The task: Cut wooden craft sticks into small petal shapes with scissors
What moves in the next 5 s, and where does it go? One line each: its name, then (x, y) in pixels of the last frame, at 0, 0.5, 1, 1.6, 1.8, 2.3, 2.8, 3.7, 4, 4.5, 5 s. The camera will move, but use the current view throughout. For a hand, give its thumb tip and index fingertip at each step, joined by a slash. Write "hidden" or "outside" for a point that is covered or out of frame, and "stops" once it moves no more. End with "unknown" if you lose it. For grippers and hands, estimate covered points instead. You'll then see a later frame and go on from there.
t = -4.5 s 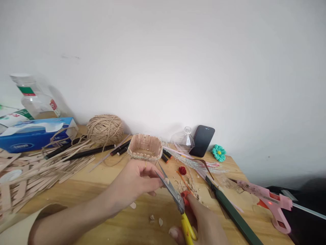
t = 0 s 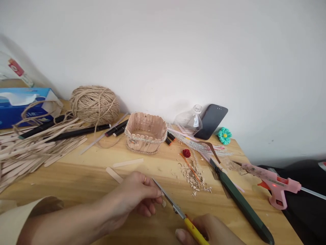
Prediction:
scissors with red and yellow handles: hidden (227, 185) (233, 189) (204, 181) (208, 182) stops
small wooden petal piece: (162, 195) hidden hidden (184, 201) (191, 217) (194, 235) (185, 214) (171, 216) (169, 214) (170, 213) (169, 209)
left hand: (163, 192)/(160, 200) (135, 172)/(135, 179) (156, 164)/(159, 166) (186, 197)/(184, 201) (192, 217)/(192, 223) (192, 239)/(197, 243) (171, 203)/(172, 192) (162, 196)/(162, 202) (159, 187)/(162, 193) (154, 200)/(154, 209) (161, 198)/(160, 201)

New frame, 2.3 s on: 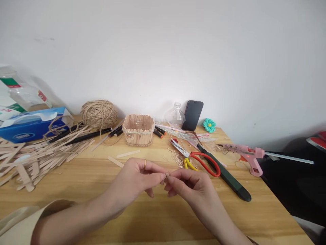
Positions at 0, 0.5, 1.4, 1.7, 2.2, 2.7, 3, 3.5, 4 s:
small wooden petal piece: (167, 175) (169, 176) (163, 185) (162, 184) (163, 183) (162, 181) (162, 181) hidden hidden
left hand: (166, 177)/(170, 180) (158, 168)/(161, 165) (156, 173)/(157, 178) (152, 166)/(156, 171) (149, 175)/(150, 182) (155, 174)/(155, 178) (155, 168)/(155, 174) (139, 160)/(141, 164) (134, 154)/(136, 158)
right hand: (165, 177)/(162, 188) (169, 177)/(170, 191) (168, 185)/(166, 190) (166, 182)/(163, 188) (167, 181)/(167, 189) (170, 170)/(167, 176) (167, 178)/(165, 184) (166, 175)/(165, 183) (166, 174)/(165, 183)

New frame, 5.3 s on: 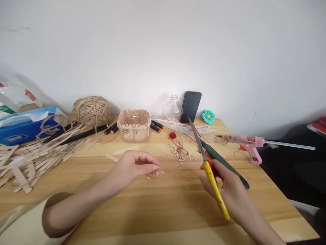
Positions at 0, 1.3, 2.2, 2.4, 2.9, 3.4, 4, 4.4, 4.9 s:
scissors with red and yellow handles: (206, 163) (194, 173) (198, 167) (194, 168) (195, 164) (191, 167) (197, 165) (200, 165) (189, 173)
small wooden craft stick piece: (158, 167) (169, 186) (169, 180) (167, 181) (168, 181) (162, 177) (167, 173) (168, 172) (162, 162)
left hand: (160, 168)/(158, 166) (171, 184)/(167, 188) (166, 180)/(167, 182) (167, 180)/(165, 183) (167, 183)/(162, 180) (165, 169)/(162, 170) (167, 173)/(168, 171) (168, 172)/(165, 173) (162, 160)/(160, 161)
right hand: (199, 174)/(201, 173) (167, 185)/(177, 179) (168, 179)/(179, 173) (165, 180)/(177, 174) (168, 175)/(177, 168) (160, 173)/(172, 171) (167, 170)/(177, 165) (168, 170)/(178, 165) (172, 182)/(171, 177)

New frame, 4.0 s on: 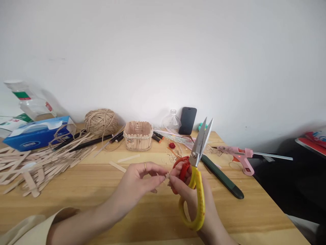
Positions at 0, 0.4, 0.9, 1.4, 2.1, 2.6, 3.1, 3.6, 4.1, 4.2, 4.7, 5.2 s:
scissors with red and yellow handles: (193, 170) (195, 169) (186, 178) (180, 192) (181, 194) (180, 195) (178, 195) (176, 195) (173, 194) (173, 193) (180, 190) (191, 176)
small wooden craft stick piece: (168, 176) (169, 175) (164, 165) (164, 163) (167, 170) (164, 166) (161, 167) (160, 167) (157, 166) (157, 166) (156, 166) (160, 168)
left hand: (167, 176)/(168, 175) (168, 176)/(166, 177) (164, 164)/(163, 165) (163, 164)/(162, 164) (168, 171)/(165, 173) (164, 167)/(160, 171) (163, 168)/(159, 172) (160, 169)/(159, 169) (159, 165)/(158, 169) (158, 164)/(157, 168) (157, 163)/(156, 156) (163, 168)/(160, 167)
right hand: (168, 173)/(176, 171) (169, 173)/(177, 170) (172, 184)/(170, 182) (169, 212)/(164, 206) (178, 215)/(166, 205) (170, 211)/(165, 204) (168, 214)/(163, 204) (173, 211)/(167, 204) (163, 211)/(164, 203) (164, 210)/(162, 200) (173, 204)/(165, 196) (168, 180)/(171, 177)

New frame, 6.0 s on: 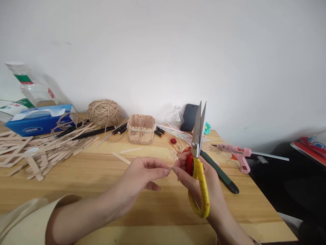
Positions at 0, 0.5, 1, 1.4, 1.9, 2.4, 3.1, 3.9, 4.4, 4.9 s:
scissors with red and yellow handles: (196, 161) (186, 179) (179, 185) (178, 184) (181, 185) (183, 186) (184, 186) (181, 186) (181, 188) (183, 189)
small wooden craft stick piece: (171, 168) (165, 161) (166, 158) (166, 158) (166, 158) (166, 159) (165, 159) (166, 160) (167, 161) (167, 163)
left hand: (173, 168)/(171, 171) (167, 159)/(164, 161) (168, 159)/(165, 163) (168, 159)/(164, 164) (167, 160)/(165, 162) (167, 159)/(164, 161) (166, 156)/(165, 158) (167, 162)/(164, 165) stops
right hand: (170, 165)/(180, 163) (174, 192)/(172, 185) (173, 198)/(165, 188) (172, 199)/(164, 191) (175, 199)/(170, 193) (177, 201)/(177, 197) (179, 205)/(181, 198) (175, 198)/(174, 197) (182, 204)/(170, 196) (178, 208)/(167, 199)

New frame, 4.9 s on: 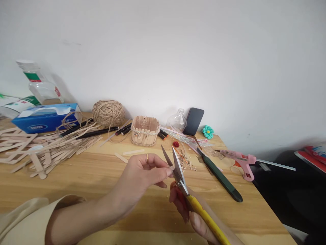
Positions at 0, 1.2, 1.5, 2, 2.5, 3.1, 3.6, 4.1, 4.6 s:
right hand: (183, 216)/(170, 205) (182, 214)/(179, 204) (184, 214)/(182, 205) (181, 216)/(183, 207) (183, 210)/(182, 204) (169, 210)/(182, 207) (179, 209)/(175, 206) (181, 212)/(179, 208) (180, 208)/(180, 207)

